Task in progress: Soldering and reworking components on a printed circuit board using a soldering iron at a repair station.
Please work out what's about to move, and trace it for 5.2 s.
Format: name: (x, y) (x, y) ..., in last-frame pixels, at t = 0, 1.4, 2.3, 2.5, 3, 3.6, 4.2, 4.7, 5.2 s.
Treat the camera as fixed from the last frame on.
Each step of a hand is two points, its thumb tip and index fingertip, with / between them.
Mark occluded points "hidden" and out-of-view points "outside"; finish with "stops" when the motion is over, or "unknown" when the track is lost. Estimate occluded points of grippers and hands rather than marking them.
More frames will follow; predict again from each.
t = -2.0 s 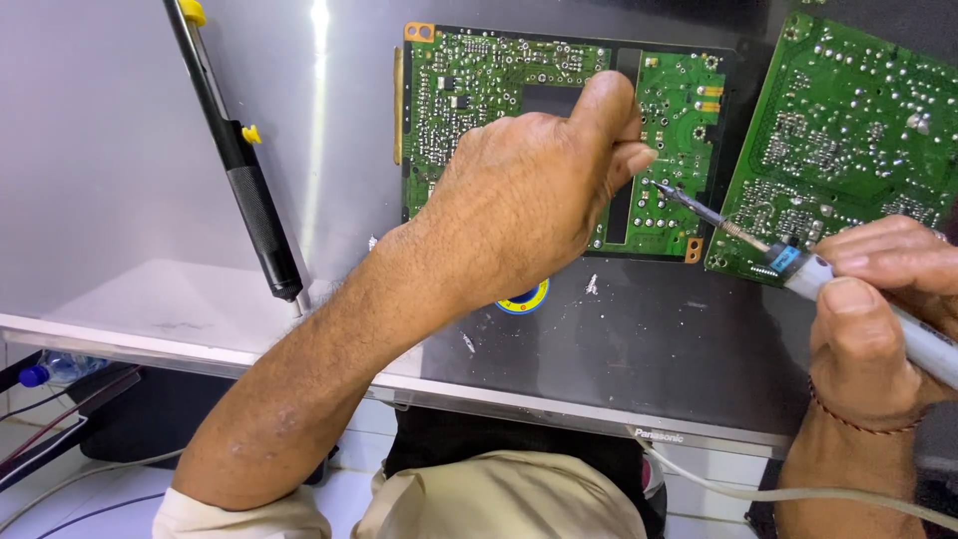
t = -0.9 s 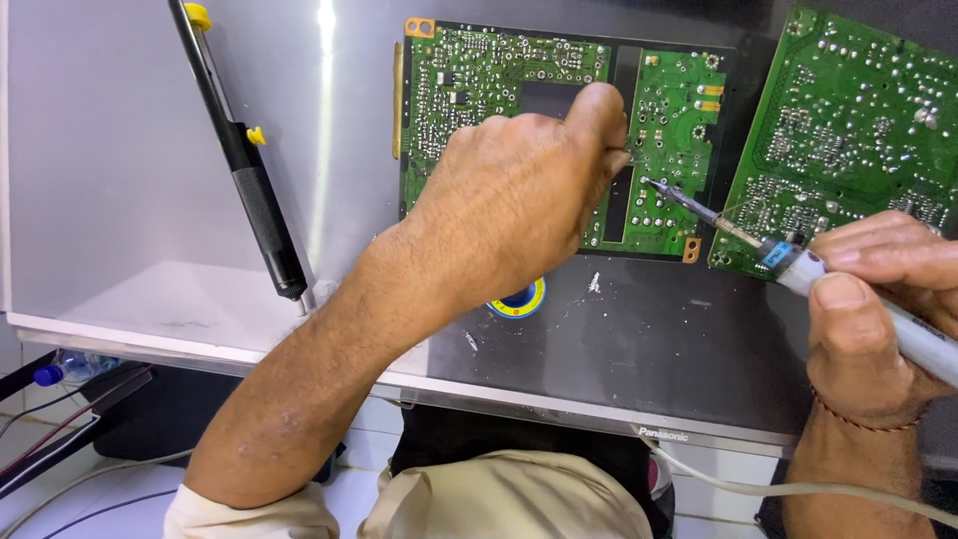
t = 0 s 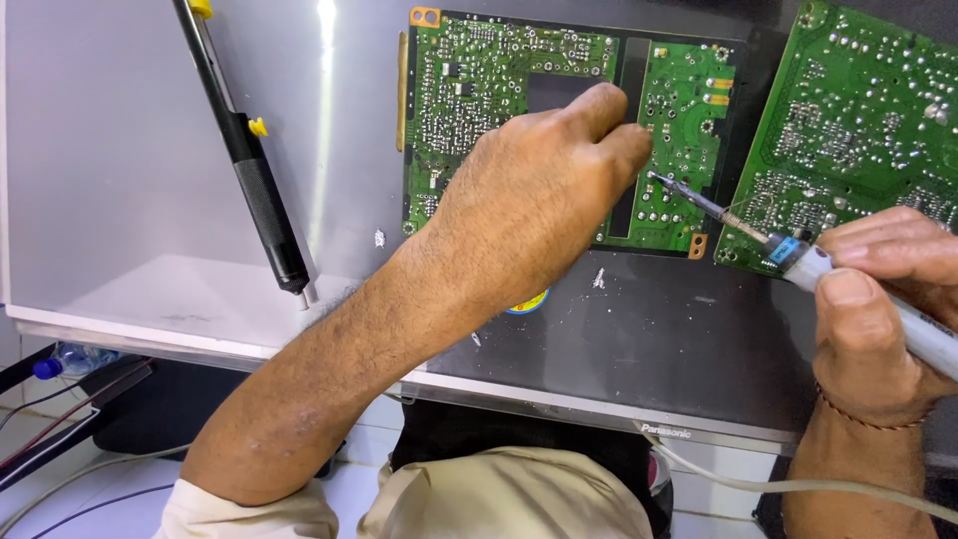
left hand: (572, 169)/(599, 175) (600, 153)/(602, 163) (651, 151)/(613, 140) (651, 142)/(622, 133) (610, 130)/(606, 141) (578, 153)/(598, 160) (577, 158)/(602, 163) stops

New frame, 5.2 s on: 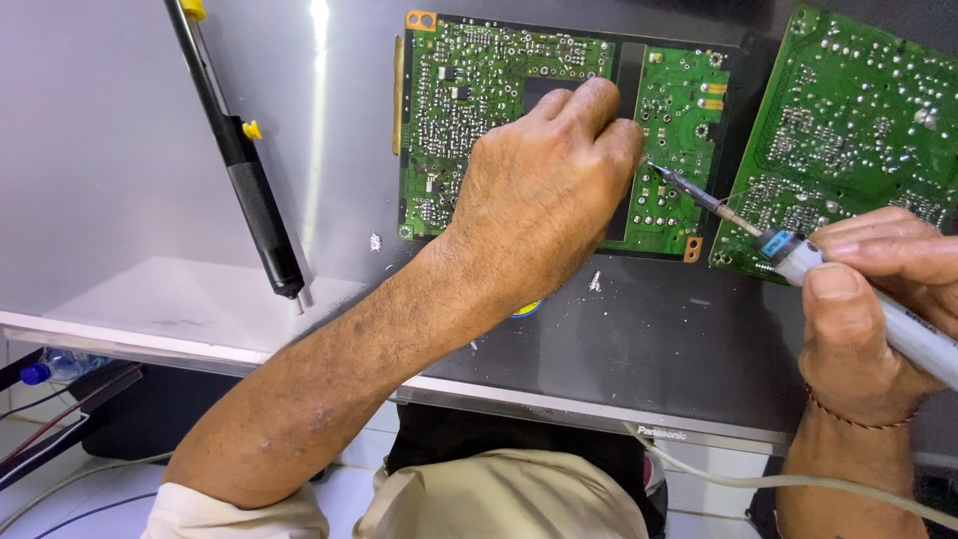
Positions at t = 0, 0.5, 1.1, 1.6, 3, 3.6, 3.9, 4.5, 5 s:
soldering iron with grey handle: (798, 259) (801, 261) (800, 259) (804, 260) (797, 254) (807, 250) (806, 241) (832, 207) (827, 206)
thin solder wire: (645, 156) (643, 152) (643, 154) (645, 153) (649, 154) (649, 153) (645, 152) (650, 120) (635, 110)
left hand: (572, 166)/(598, 169) (580, 155)/(596, 160) (573, 158)/(597, 166) (567, 158)/(595, 160) (570, 173)/(602, 171) (573, 166)/(600, 166) (557, 165)/(601, 154) (635, 113)/(605, 108) (577, 136)/(616, 100)
right hand: (833, 264)/(854, 265) (837, 265)/(857, 268) (838, 263)/(856, 266) (840, 264)/(858, 265) (837, 253)/(855, 259) (838, 251)/(859, 253) (837, 247)/(857, 237) (875, 208)/(887, 197) (872, 205)/(883, 191)

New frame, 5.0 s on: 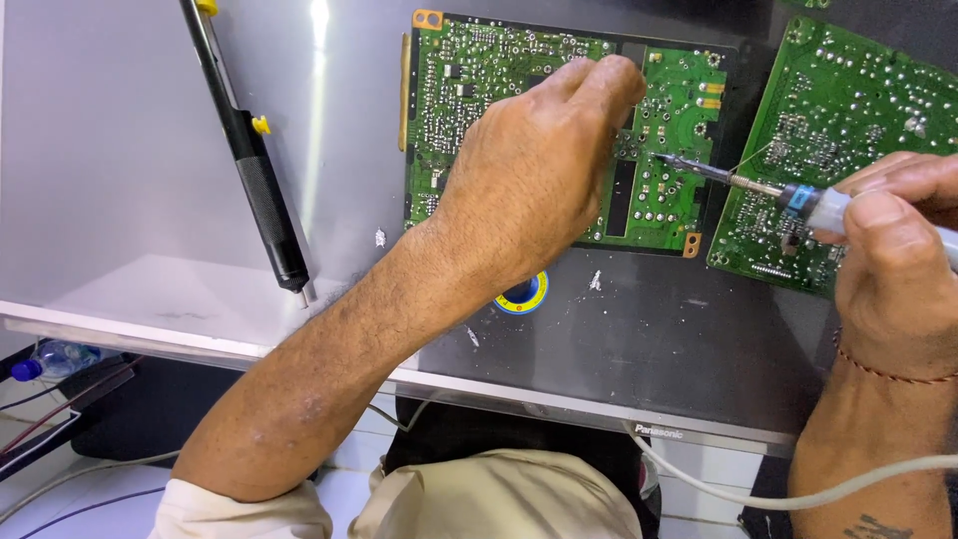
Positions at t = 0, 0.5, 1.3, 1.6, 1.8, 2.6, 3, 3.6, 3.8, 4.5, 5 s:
soldering iron with grey handle: (825, 210) (820, 210) (838, 205) (837, 205) (840, 206) (824, 191) (828, 192) (853, 197) (856, 216) (839, 232) (827, 234)
thin solder wire: (641, 111) (641, 119) (654, 126) (673, 119) (667, 86) (417, 84) (421, 72) (653, 101) (684, 135) (663, 169) (664, 170)
left hand: (584, 135)/(623, 100) (618, 114)/(613, 112) (642, 119)/(631, 103) (662, 112)/(631, 112) (656, 85)/(607, 108) (417, 98)/(436, 98) (434, 97)/(423, 104) (620, 111)/(623, 116) (673, 134)/(648, 128) (623, 151)/(622, 174) (627, 153)/(626, 173)
right hand: (868, 209)/(878, 196) (861, 208)/(878, 198) (887, 209)/(894, 195) (877, 207)/(894, 201) (882, 209)/(894, 196) (861, 203)/(840, 230) (865, 200)/(875, 183) (898, 205)/(914, 190) (905, 220)/(912, 205) (879, 231)/(891, 218) (868, 231)/(878, 219)

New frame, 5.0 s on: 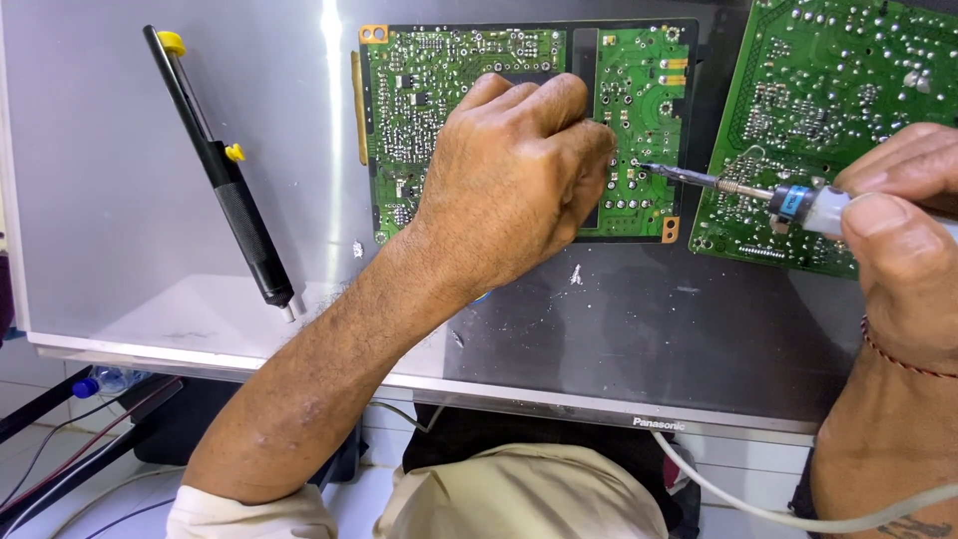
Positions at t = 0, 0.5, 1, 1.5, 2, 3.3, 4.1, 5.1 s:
left hand: (585, 146)/(586, 167) (585, 151)/(585, 174) (591, 150)/(584, 173) (591, 154)/(585, 173) (590, 154)/(582, 173) (601, 157)/(589, 173) (590, 153)/(586, 171) (588, 154)/(581, 176)

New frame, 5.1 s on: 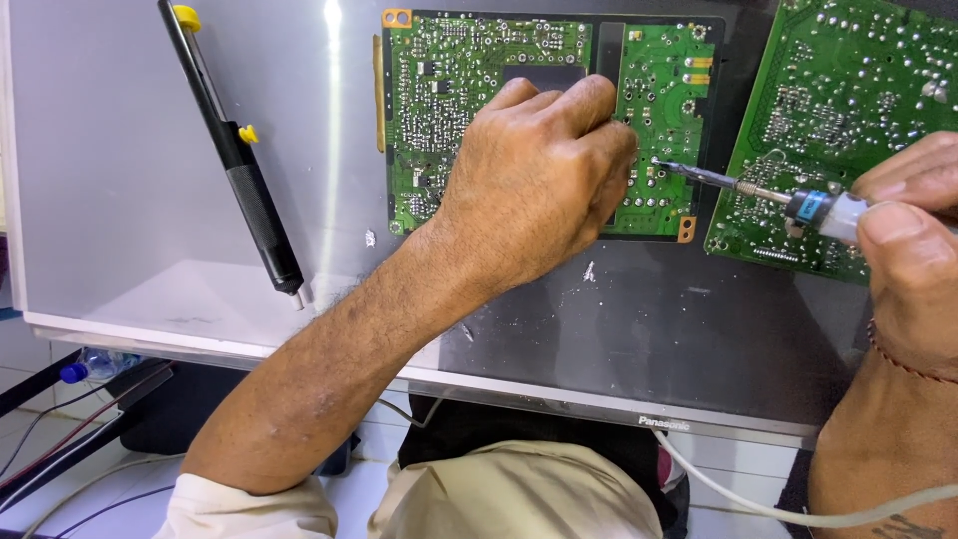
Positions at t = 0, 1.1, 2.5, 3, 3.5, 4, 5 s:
thin solder wire: (642, 159) (625, 145) (662, 141) (664, 143) (661, 147) stops
left hand: (610, 148)/(602, 170) (578, 151)/(591, 161) (650, 135)/(640, 134) (645, 127)/(628, 147) (635, 121)/(620, 153) (624, 119)/(620, 150) (633, 133)/(614, 155)

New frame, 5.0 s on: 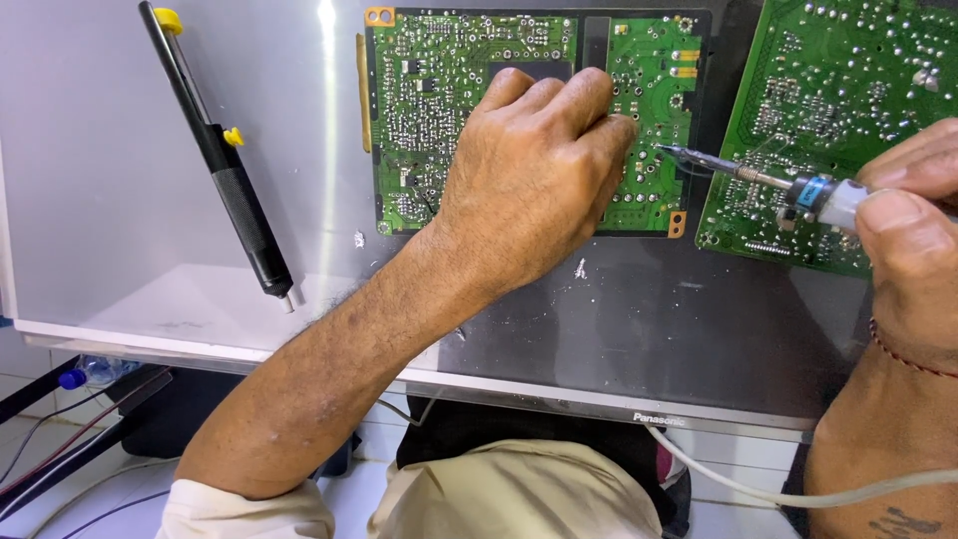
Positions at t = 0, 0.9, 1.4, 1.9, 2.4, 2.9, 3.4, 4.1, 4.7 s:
thin solder wire: (642, 142) (644, 143) (645, 141) (643, 141) (642, 141) (641, 140) (642, 141) (642, 137) (628, 129)
left hand: (619, 130)/(601, 152) (621, 128)/(607, 148) (621, 129)/(605, 147) (623, 130)/(606, 150) (621, 128)/(601, 155) (620, 128)/(602, 149) (617, 130)/(599, 156) (624, 126)/(613, 131) (616, 118)/(602, 125)

